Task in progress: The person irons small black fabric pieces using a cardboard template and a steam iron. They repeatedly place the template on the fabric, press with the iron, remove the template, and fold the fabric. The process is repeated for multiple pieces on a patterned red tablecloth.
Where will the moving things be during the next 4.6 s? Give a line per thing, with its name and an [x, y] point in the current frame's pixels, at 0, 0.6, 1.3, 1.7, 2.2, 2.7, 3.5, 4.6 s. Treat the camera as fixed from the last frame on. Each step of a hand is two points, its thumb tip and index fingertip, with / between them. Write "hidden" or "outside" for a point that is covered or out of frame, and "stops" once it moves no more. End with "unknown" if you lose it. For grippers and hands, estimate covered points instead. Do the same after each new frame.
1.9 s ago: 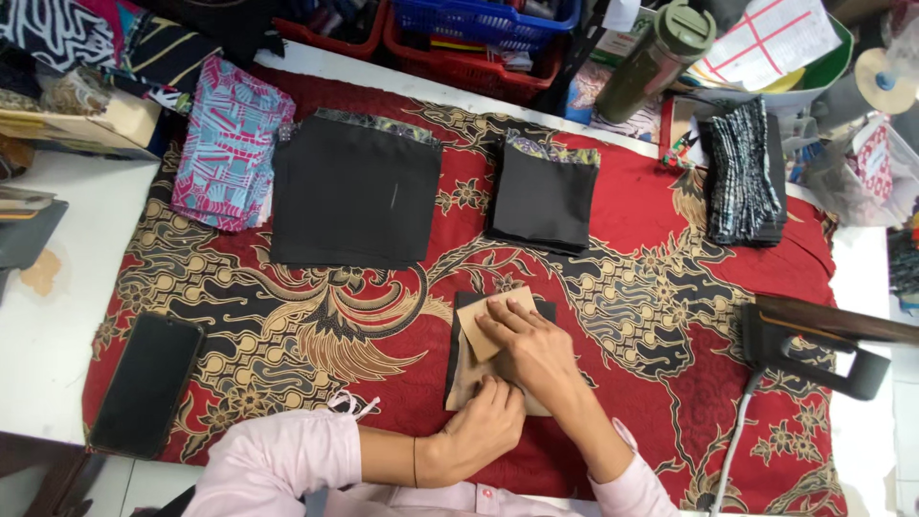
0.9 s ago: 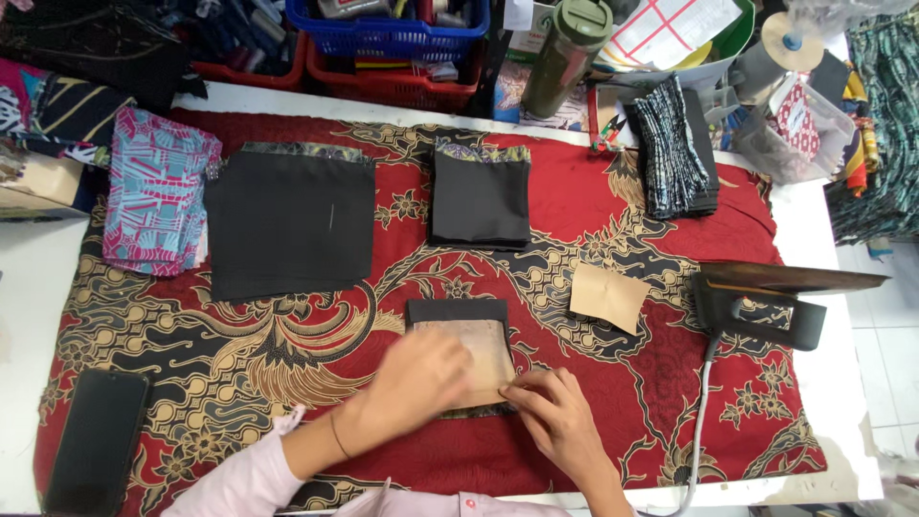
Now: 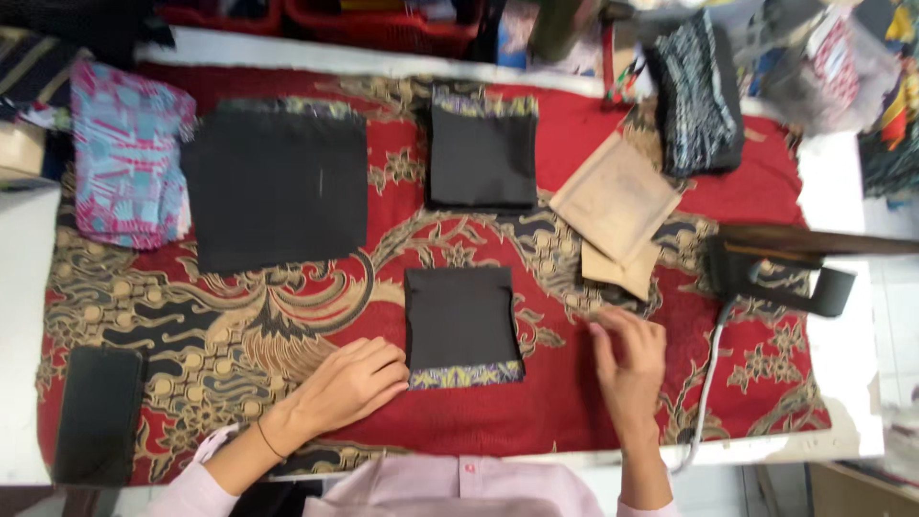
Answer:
black fabric piece with floral trim: [462, 326] [471, 338] [464, 333] [457, 328] [467, 307] [460, 302] [461, 300] [485, 142]
left hand: [401, 389]/[399, 379] [394, 406]/[411, 391] [415, 378]/[413, 371] [413, 361]/[407, 353] [434, 322]/[427, 315] [441, 335]/[438, 324] [435, 314]/[434, 302] [449, 90]/[433, 78]
right hand: [594, 327]/[600, 311] [527, 390]/[519, 371] [512, 388]/[507, 366] [499, 394]/[508, 361] [534, 334]/[569, 298] [512, 293]/[509, 270] [499, 270]/[495, 267] [555, 126]/[557, 124]

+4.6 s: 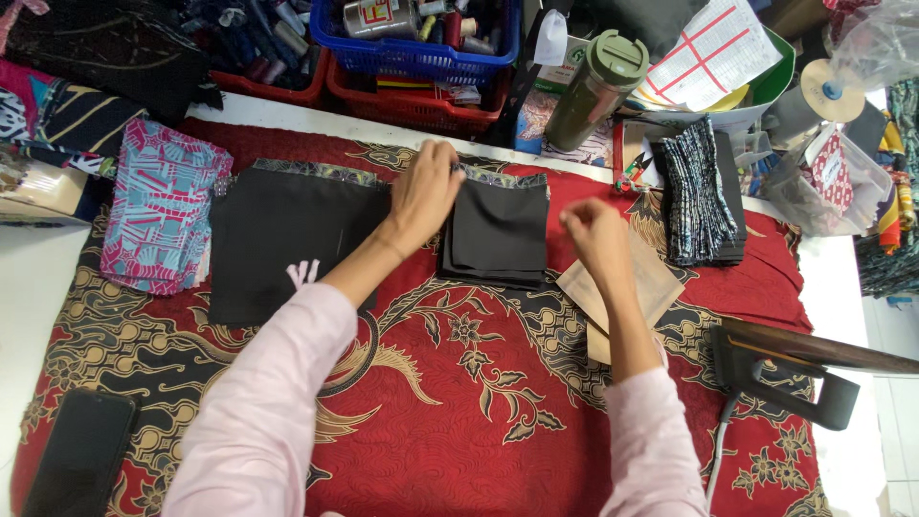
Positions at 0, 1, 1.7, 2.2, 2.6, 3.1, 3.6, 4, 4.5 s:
black fabric piece with floral trim: [498, 221] [502, 229] [501, 237] [499, 233] [501, 246] stops
black fabric piece with floral trim: [297, 240] [297, 240] [297, 240] [297, 240] [297, 240] [301, 261] [303, 287] [411, 425] [501, 471]
black steam iron: [793, 369] [793, 369] [793, 369] [793, 369] [793, 369] [793, 369] [800, 378] [804, 373] [684, 439]
left hand: [467, 176]/[452, 165] [463, 264]/[464, 259] [489, 216]/[501, 192] [502, 233]/[483, 170] [343, 174]/[355, 155] [345, 186]/[346, 169] [338, 193]/[343, 186] [427, 334]/[430, 332] [468, 348]/[461, 339]
right hand: [566, 214]/[567, 212] [552, 256]/[564, 246] [548, 195]/[563, 205] [544, 189]/[562, 194] [608, 337]/[618, 325] [743, 421]/[764, 425] [751, 392]/[805, 394] [782, 375]/[810, 374] [662, 404]/[712, 407]

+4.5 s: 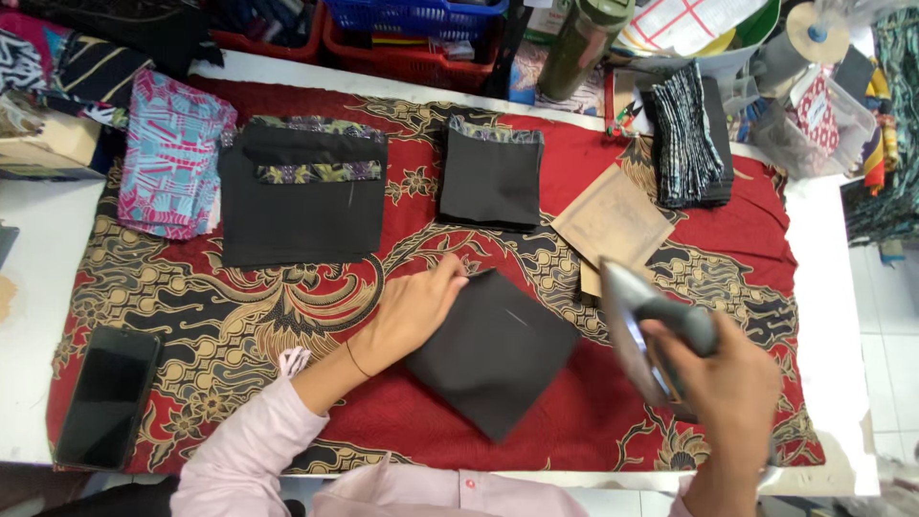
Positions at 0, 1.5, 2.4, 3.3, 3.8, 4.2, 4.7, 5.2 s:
black fabric piece with floral trim: [492, 352] [549, 267] [441, 393] [441, 393] [441, 393] [441, 393] [457, 322] [478, 326]
black steam iron: [663, 339] [760, 281] [755, 293] stops
left hand: [464, 278]/[458, 272] [543, 323]/[549, 309] [711, 416]/[709, 402] [887, 370]/[860, 379] [665, 135]/[699, 167] [487, 116]/[525, 129] [448, 280]/[444, 267] [462, 279]/[457, 266]
right hand: [647, 328]/[695, 331] [758, 313]/[775, 307] [594, 386]/[574, 353] [463, 463]/[452, 400] [448, 504]/[429, 422] [450, 448]/[438, 409] [540, 344]/[544, 334] [523, 388]/[546, 358]

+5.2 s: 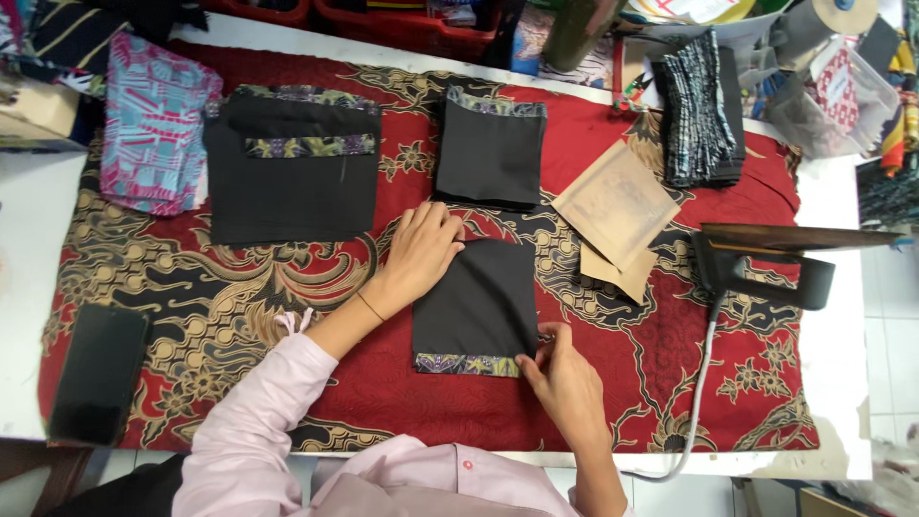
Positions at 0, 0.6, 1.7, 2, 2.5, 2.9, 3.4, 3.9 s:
large square cardboard template: [616, 204] [632, 192] [483, 319] [489, 323] [489, 323] [483, 325] [488, 324] [493, 324]
black fabric piece with floral trim: [475, 307] [488, 299] [474, 297] [487, 299] [489, 298] [477, 303] [486, 299] [496, 301]
left hand: [462, 247]/[457, 233] [507, 381]/[525, 315] [445, 366]/[448, 274] [445, 374]/[448, 276] [442, 373]/[449, 276] [436, 371]/[444, 279] [439, 370]/[448, 276] [454, 366]/[475, 293]
right hand: [522, 359]/[547, 330] [621, 239]/[625, 220] [512, 387]/[501, 357] [525, 382]/[536, 343] [528, 382]/[544, 334] [522, 385]/[540, 337] [524, 385]/[543, 336] [528, 381]/[557, 329]

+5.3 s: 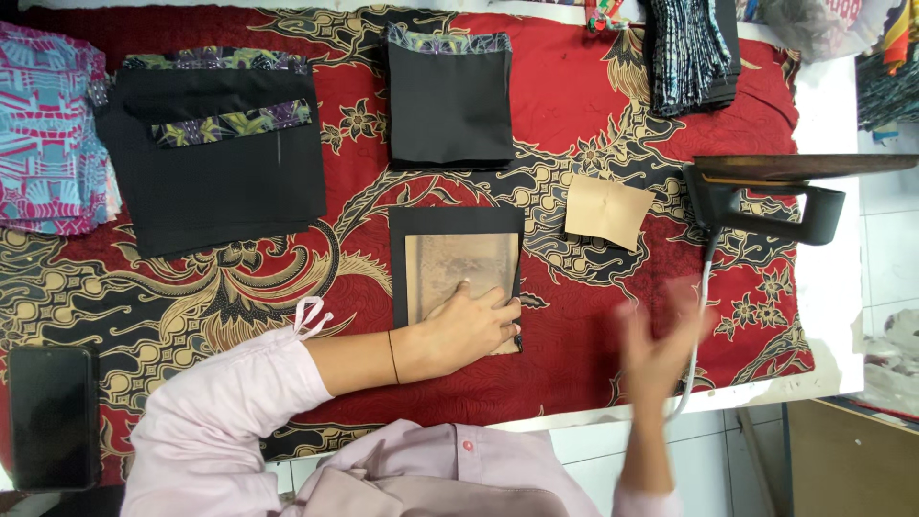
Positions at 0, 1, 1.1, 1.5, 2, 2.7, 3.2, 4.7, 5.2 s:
small tan cardboard piece: [607, 211] [607, 211] [607, 211] [607, 211] [607, 211] [607, 211] [607, 211] [507, 216] [597, 177]
black steam iron: [770, 197] [554, 383] [551, 384] [544, 347] [536, 296] [549, 348] [750, 205] stops
left hand: [491, 341]/[513, 327] [495, 339]/[504, 325] [487, 338]/[501, 324] [454, 323]/[479, 271] [459, 327]/[480, 252] [452, 330]/[487, 248] [451, 329]/[481, 254] [449, 333]/[494, 242] [427, 332]/[453, 243]
right hand: [625, 305]/[675, 285] [563, 367]/[598, 367] [559, 364]/[593, 371] [552, 323]/[586, 334] [540, 266]/[577, 277] [551, 331]/[584, 326] [753, 234]/[784, 221] [512, 238]/[484, 220] [596, 223]/[580, 174]

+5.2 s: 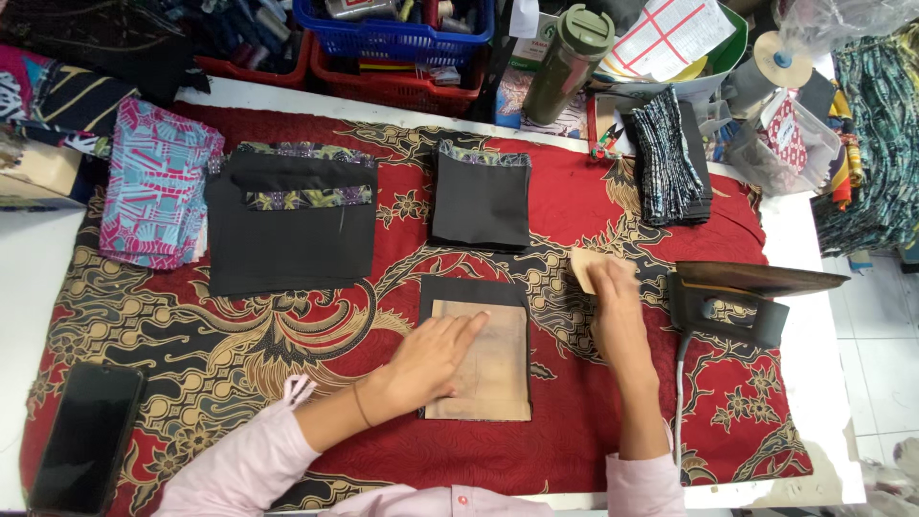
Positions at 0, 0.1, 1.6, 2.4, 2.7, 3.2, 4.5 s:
black steam iron: [735, 300] [735, 300] [735, 300] [721, 298] [700, 316] [483, 466] [465, 395]
left hand: [453, 393]/[484, 312] [442, 392]/[473, 313] [418, 409]/[422, 362] [412, 391]/[431, 348] [418, 387]/[434, 344] [420, 387]/[431, 350] [445, 301]/[443, 303]
right hand: [601, 307]/[588, 266] [574, 324]/[569, 286] [453, 395]/[444, 347] [679, 330]/[732, 324] [707, 353]/[712, 346] [480, 482]/[505, 457] [452, 384]/[484, 383]

